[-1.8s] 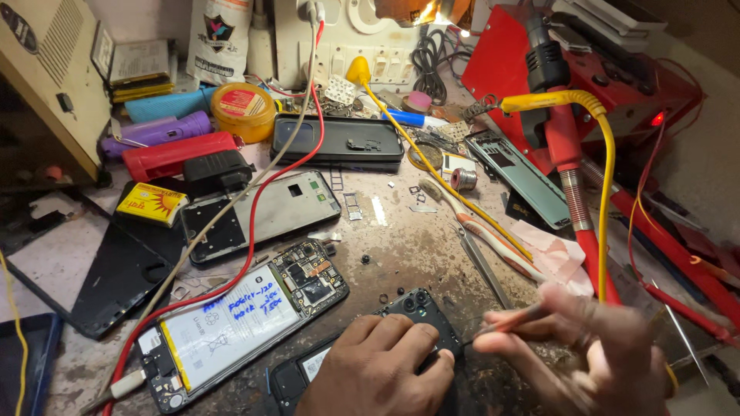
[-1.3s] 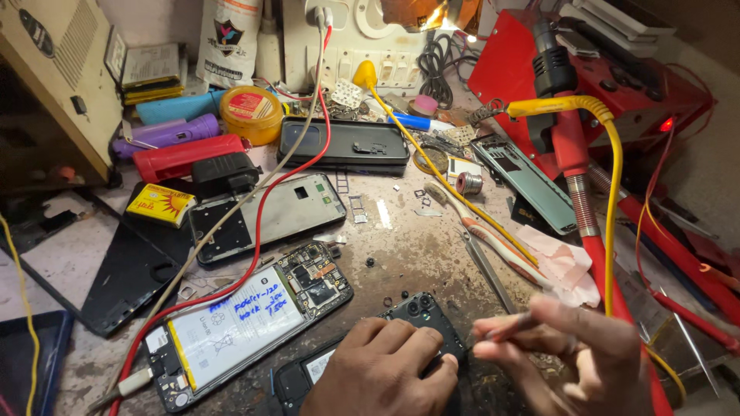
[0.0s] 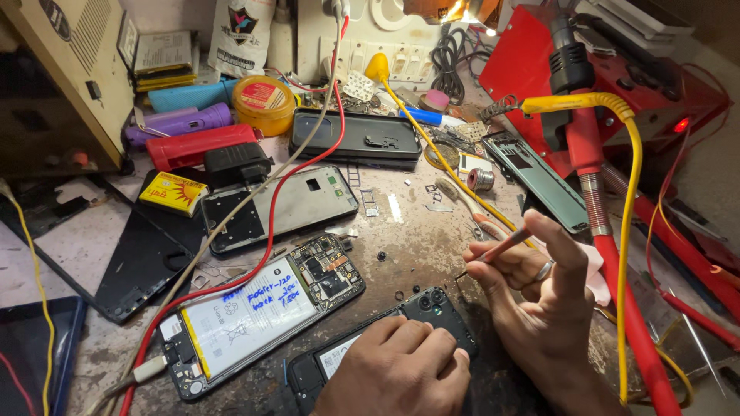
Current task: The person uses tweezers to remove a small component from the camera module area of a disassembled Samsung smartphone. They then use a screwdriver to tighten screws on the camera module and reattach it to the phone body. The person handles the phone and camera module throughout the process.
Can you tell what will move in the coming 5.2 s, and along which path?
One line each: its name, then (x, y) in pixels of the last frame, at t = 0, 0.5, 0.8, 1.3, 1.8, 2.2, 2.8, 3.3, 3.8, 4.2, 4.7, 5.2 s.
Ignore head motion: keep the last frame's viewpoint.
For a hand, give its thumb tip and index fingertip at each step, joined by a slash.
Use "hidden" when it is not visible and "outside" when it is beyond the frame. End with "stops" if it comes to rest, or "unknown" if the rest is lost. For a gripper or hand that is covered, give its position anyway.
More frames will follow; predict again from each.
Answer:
red precision screwdriver: (497, 250) (516, 255) (510, 254) (510, 254) (509, 253) (507, 271) (503, 271) (495, 274) (497, 285) (508, 259) (491, 255) (485, 252)
left hand: (455, 361)/(443, 364) (453, 362)/(440, 365) (454, 362)/(441, 366) (456, 361)/(443, 365) (456, 362)/(445, 364) (455, 360)/(445, 364) (455, 364)/(446, 366) (450, 369)/(447, 370) (453, 365)/(447, 364) (450, 378)/(446, 368) (452, 379)/(434, 384) (454, 384)/(435, 384)
right hand: (475, 272)/(533, 217) (488, 279)/(566, 204) (484, 280)/(550, 205) (486, 281)/(552, 206) (486, 277)/(549, 204) (474, 295)/(548, 227) (471, 296)/(534, 238) (479, 302)/(526, 248) (476, 314)/(527, 262) (476, 289)/(543, 216) (466, 281)/(533, 217) (463, 277)/(526, 210)

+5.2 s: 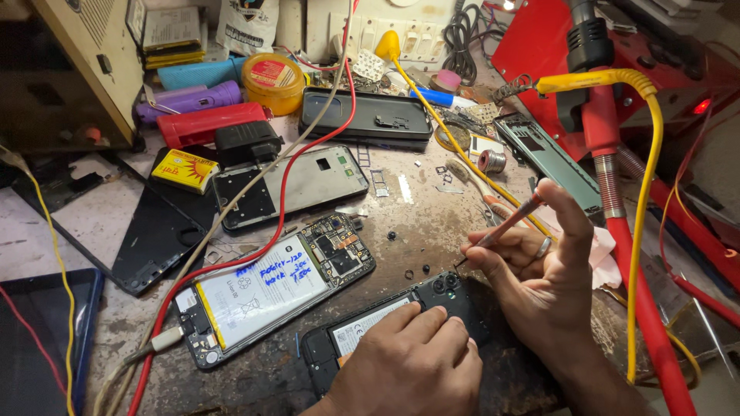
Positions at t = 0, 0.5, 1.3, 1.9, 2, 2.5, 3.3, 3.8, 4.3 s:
red precision screwdriver: (499, 230) (505, 224) (499, 225) (503, 228) (505, 227) (517, 229) (506, 234) (506, 232) (488, 235)
left hand: (466, 358)/(447, 358) (462, 360)/(442, 364) (454, 373)/(440, 365) (454, 371)/(438, 366) (468, 368)/(448, 334) (473, 349)/(450, 273) (471, 350)/(446, 275) (471, 350)/(446, 273) (471, 349)/(439, 277)
right hand: (477, 255)/(544, 187) (482, 246)/(552, 176) (477, 245)/(540, 176) (473, 258)/(547, 180) (473, 257)/(550, 179) (482, 256)/(566, 183) (475, 263)/(557, 193) (475, 262)/(556, 192) (465, 268)/(523, 196)

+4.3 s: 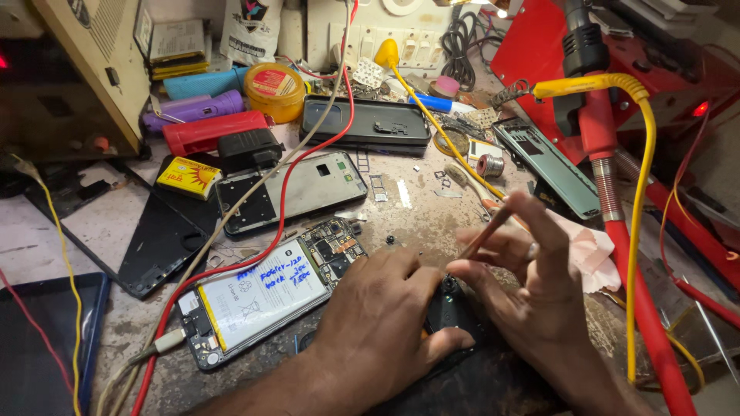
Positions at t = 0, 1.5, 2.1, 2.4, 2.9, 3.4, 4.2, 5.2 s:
red precision screwdriver: (482, 238) (486, 232) (570, 207) (541, 229) (535, 229) (530, 227) (475, 227) (459, 241)
left hand: (467, 351)/(436, 279) (448, 383)/(431, 302) (455, 382)/(431, 313) (452, 392)/(423, 302) (447, 388)/(417, 261) (452, 386)/(415, 239) (454, 385)/(415, 240) (454, 385)/(403, 256)
right hand: (461, 271)/(515, 199) (465, 267)/(508, 204) (529, 229)/(619, 176) (512, 252)/(593, 193) (509, 250)/(586, 187) (502, 248)/(588, 172) (456, 246)/(504, 179) (446, 264)/(482, 208)

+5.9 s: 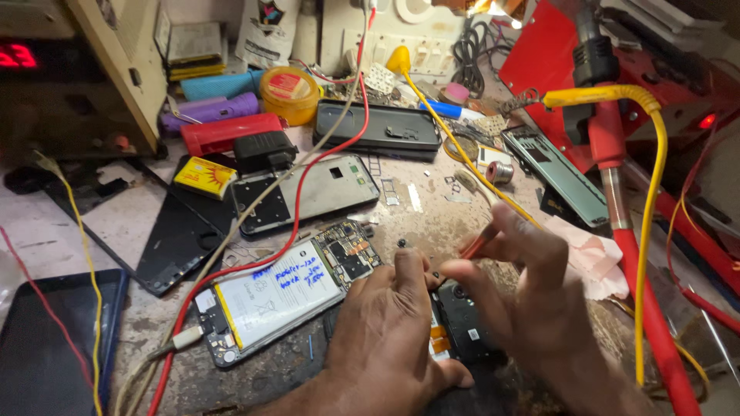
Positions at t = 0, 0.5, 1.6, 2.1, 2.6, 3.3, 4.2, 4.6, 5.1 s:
red precision screwdriver: (474, 245) (463, 257) (475, 254) (557, 237) (552, 240) (553, 293) (543, 300) (507, 333) (524, 321)
left hand: (467, 386)/(420, 271) (475, 379)/(441, 251) (470, 375)/(434, 274) (479, 395)/(442, 269) (471, 392)/(438, 267) (465, 382)/(453, 307) (465, 384)/(456, 318) (461, 385)/(450, 324) (467, 373)/(464, 335)
right hand: (451, 270)/(500, 217) (455, 281)/(483, 225) (455, 283)/(511, 216) (525, 255)/(610, 216) (525, 257)/(604, 214) (517, 319)/(613, 253) (509, 326)/(596, 257) (487, 352)/(545, 309) (505, 337)/(572, 296)

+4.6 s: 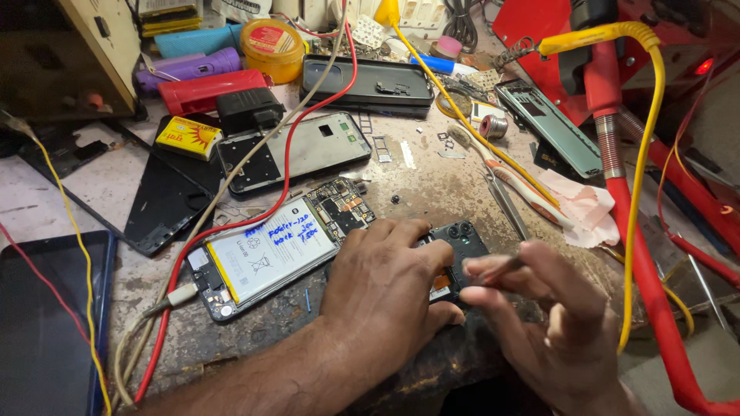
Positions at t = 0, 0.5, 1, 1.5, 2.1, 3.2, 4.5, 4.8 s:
red precision screwdriver: (499, 272) (516, 259) (514, 260) (495, 275) (509, 273) hidden (575, 158) (575, 158)
black Samsung smartphone: (412, 272) (409, 266) (414, 267) (408, 268) (421, 266) (432, 236) (407, 216) (436, 207)
teal phone back cover: (548, 128) (548, 128) (548, 128) (548, 128) (548, 128) (539, 79) (420, 218) (468, 192)
left hand: (454, 326)/(442, 270) (460, 314)/(456, 279) (453, 321)/(459, 277) (452, 321)/(461, 271) (454, 324)/(435, 223) (439, 207)/(425, 179) (390, 157)/(438, 160) (441, 185)/(408, 129)
right hand: (480, 293)/(538, 243) (497, 277)/(566, 228) (494, 290)/(559, 236) (484, 289)/(548, 236) (485, 295)/(556, 261) (565, 124)/(565, 120) (432, 241)/(431, 197) (437, 271)/(420, 220)

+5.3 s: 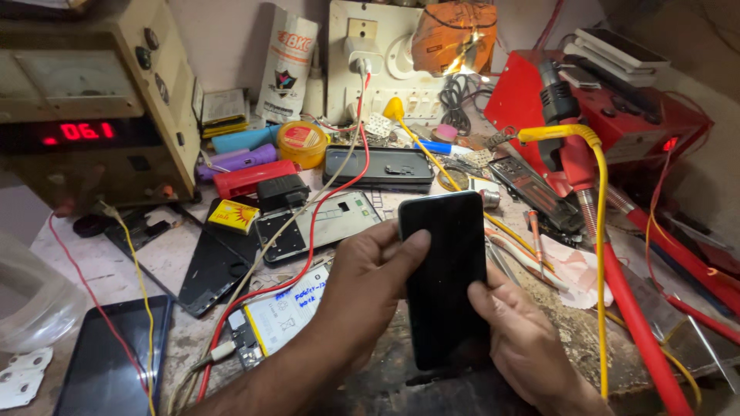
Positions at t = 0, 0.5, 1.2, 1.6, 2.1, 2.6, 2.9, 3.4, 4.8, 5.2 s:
black Samsung smartphone: (446, 280) (455, 272) (477, 267) (488, 261) (476, 263) (504, 237) (567, 302) (489, 265) (461, 226) (486, 290)
teal phone back cover: hidden hidden (482, 244) (497, 241) (479, 256) (510, 178) (574, 294) (496, 258) (468, 218) (496, 284)
left hand: (424, 238)/(443, 235) (431, 228)/(431, 225) (445, 261)/(444, 241) (452, 265)/(453, 235) (464, 275)/(469, 250) (477, 281)/(474, 229) (486, 319)/(483, 284) (454, 290)/(446, 262) (426, 250)/(425, 234) (456, 307)/(443, 299)
right hand: (478, 286)/(447, 252) (483, 273)/(455, 253) (529, 286)/(529, 252) (523, 290)/(519, 262) (522, 270)/(515, 242) (532, 243)/(523, 213) (552, 294)/(642, 247) (523, 281)/(534, 245) (553, 226)/(553, 197) (622, 267)/(618, 245)

